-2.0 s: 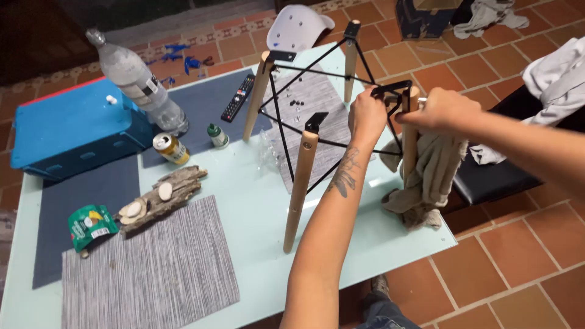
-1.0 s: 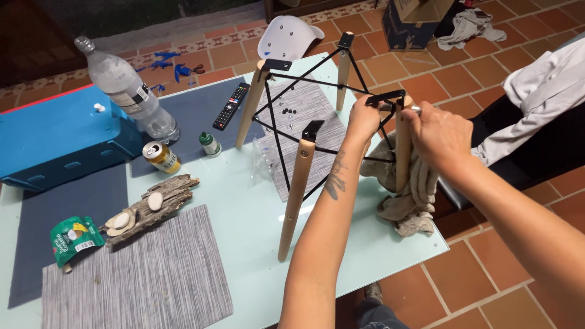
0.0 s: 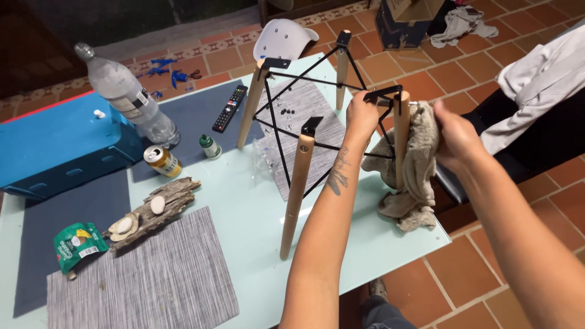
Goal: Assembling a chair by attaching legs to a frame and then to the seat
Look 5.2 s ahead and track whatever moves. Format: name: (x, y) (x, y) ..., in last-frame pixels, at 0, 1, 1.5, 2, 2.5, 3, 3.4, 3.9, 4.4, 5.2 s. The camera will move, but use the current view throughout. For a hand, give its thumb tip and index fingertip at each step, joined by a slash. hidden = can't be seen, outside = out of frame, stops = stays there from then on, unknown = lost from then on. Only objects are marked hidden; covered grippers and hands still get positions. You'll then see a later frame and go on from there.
chair base with wooden legs and black struts: (324, 128) (314, 134) (316, 128) (318, 132) (321, 130) (319, 128) (317, 126) (318, 125) stops
beige towel: (413, 169) (405, 177) (404, 168) (407, 171) (410, 164) (418, 161) (411, 159) (411, 159) (404, 161) (399, 164)
right hand: (436, 103)/(426, 111) (408, 109)/(411, 117) (427, 110)/(417, 113) (411, 110)/(412, 105) (416, 101)/(415, 97) (427, 99)/(423, 94) (415, 100)/(415, 96) (415, 101)/(409, 93) (409, 99)/(417, 111) (412, 97)/(411, 110)

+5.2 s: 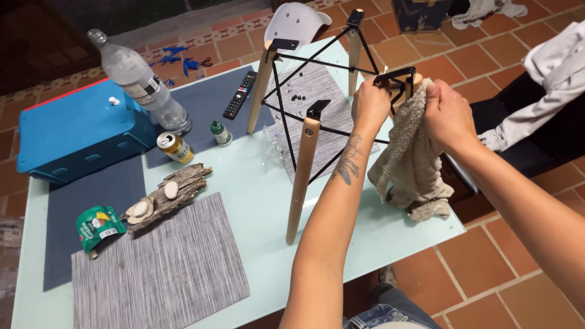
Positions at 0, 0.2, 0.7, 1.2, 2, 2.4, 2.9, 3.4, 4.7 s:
chair base with wooden legs and black struts: (329, 111) (328, 110) (326, 108) (324, 108) (330, 105) (324, 105) (351, 124) (382, 119) (379, 116)
beige towel: (411, 157) (410, 156) (409, 155) (409, 153) (414, 155) (415, 153) (432, 177) (453, 180) (436, 211)
small flat metal wrench: (385, 70) (384, 65) (383, 66) (383, 66) (389, 64) (385, 61) (397, 94) (417, 103) hidden
left hand: (384, 81)/(393, 86) (384, 72)/(393, 82) (388, 72)/(391, 89) (387, 75)/(393, 88) (389, 84)/(397, 81) (388, 74)/(394, 78) (385, 86)/(397, 84) (424, 83)/(409, 113) (406, 174)/(399, 191)
right hand: (429, 85)/(426, 99) (430, 83)/(425, 98) (427, 84)/(430, 107) (433, 82)/(429, 109) (436, 75)/(421, 112) (434, 72)/(419, 110) (469, 110)/(455, 110) (439, 105)/(446, 116) (446, 168)/(449, 181)

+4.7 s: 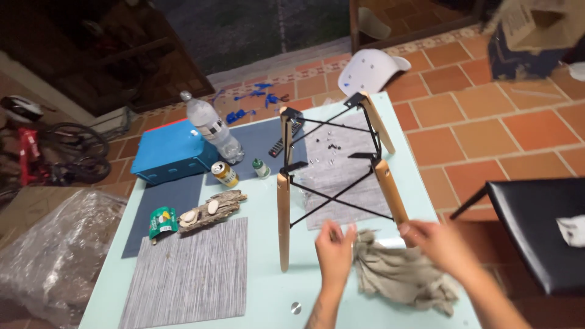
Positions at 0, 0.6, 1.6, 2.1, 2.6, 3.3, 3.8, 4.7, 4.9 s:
chair base with wooden legs and black struts: (334, 169) (327, 168) (324, 172) (328, 172) (328, 172) (327, 172) (313, 173) (305, 173) (305, 173)
left hand: (352, 225)/(339, 240) (397, 183)/(380, 197) (395, 181)/(381, 201) (397, 182)/(384, 198) (398, 182)/(380, 204) (397, 184)/(380, 201) (385, 184)/(371, 199) (385, 195)/(373, 202) (333, 183)/(342, 191)
right hand: (401, 229)/(406, 243) (334, 150)/(350, 160) (334, 152)/(349, 157) (337, 153)/(353, 160) (336, 153)/(354, 158) (337, 161)/(356, 165) (347, 169)/(381, 165) (356, 175)/(377, 164) (358, 179)/(381, 172)

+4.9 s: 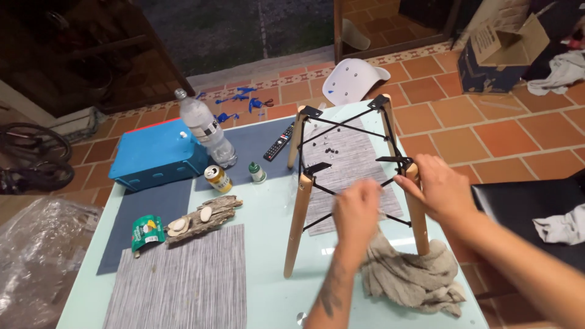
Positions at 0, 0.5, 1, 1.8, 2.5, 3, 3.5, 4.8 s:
small flat metal wrench: hidden hidden hidden (399, 237) (404, 261) (399, 252) (376, 166) hidden
left hand: (377, 184)/(382, 192) (393, 156)/(386, 172) (391, 151)/(394, 164) (385, 229)/(389, 218) (405, 255)/(401, 245) (397, 242)/(398, 251) (362, 160)/(368, 163) (414, 148)/(404, 168)
right hand: (395, 180)/(416, 172) (394, 177)/(401, 163) (390, 176)/(397, 163) (395, 253)/(403, 236) (405, 248)/(400, 243) (405, 243)/(401, 213) (435, 185)/(429, 167) (421, 176)/(421, 164)

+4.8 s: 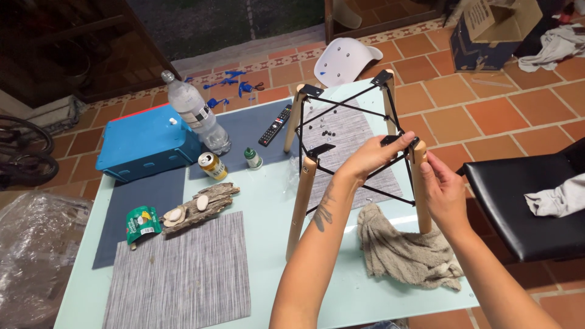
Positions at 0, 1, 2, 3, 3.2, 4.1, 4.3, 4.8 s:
silver Allen key: hidden hidden hidden (422, 155) (421, 153) (421, 151) (427, 142) (430, 140)
left hand: (417, 134)/(406, 153) (428, 161)/(404, 157) (420, 149)/(393, 142) (417, 140)/(392, 141) (418, 140)/(394, 141) (416, 136)/(396, 143) (417, 136)/(397, 143) (420, 139)/(393, 139)
right hand: (423, 162)/(423, 149) (389, 137)/(408, 130) (436, 187)/(429, 189) (429, 153)/(430, 154) (429, 150)/(431, 152) (423, 151)/(427, 146) (427, 155)/(423, 136) (421, 153)/(415, 128)

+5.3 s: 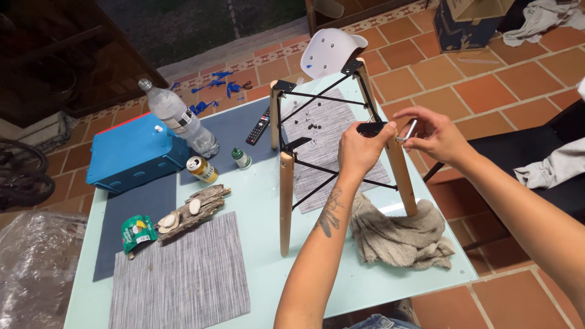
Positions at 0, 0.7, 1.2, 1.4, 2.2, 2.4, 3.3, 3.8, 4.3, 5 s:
beige towel: (400, 236) (395, 237) (455, 250) (451, 199) (407, 152) (409, 167) (397, 168) (389, 166) (382, 171) (387, 176)
left hand: (399, 125)/(377, 130) (401, 124)/(375, 128) (395, 126)/(374, 129) (397, 127)/(375, 130) (394, 126)/(374, 131) (393, 127)/(374, 132) (393, 127)/(373, 129) (393, 123)/(377, 132) (353, 107)/(369, 109) (371, 129)/(382, 125)
right hand: (400, 145)/(396, 112) (384, 228)/(388, 229) (446, 232)/(450, 215) (405, 182)/(421, 160) (385, 152)/(410, 133) (383, 150)/(417, 140) (386, 163)/(424, 146) (382, 152)/(414, 152) (382, 153)/(414, 147) (383, 158)/(412, 149)

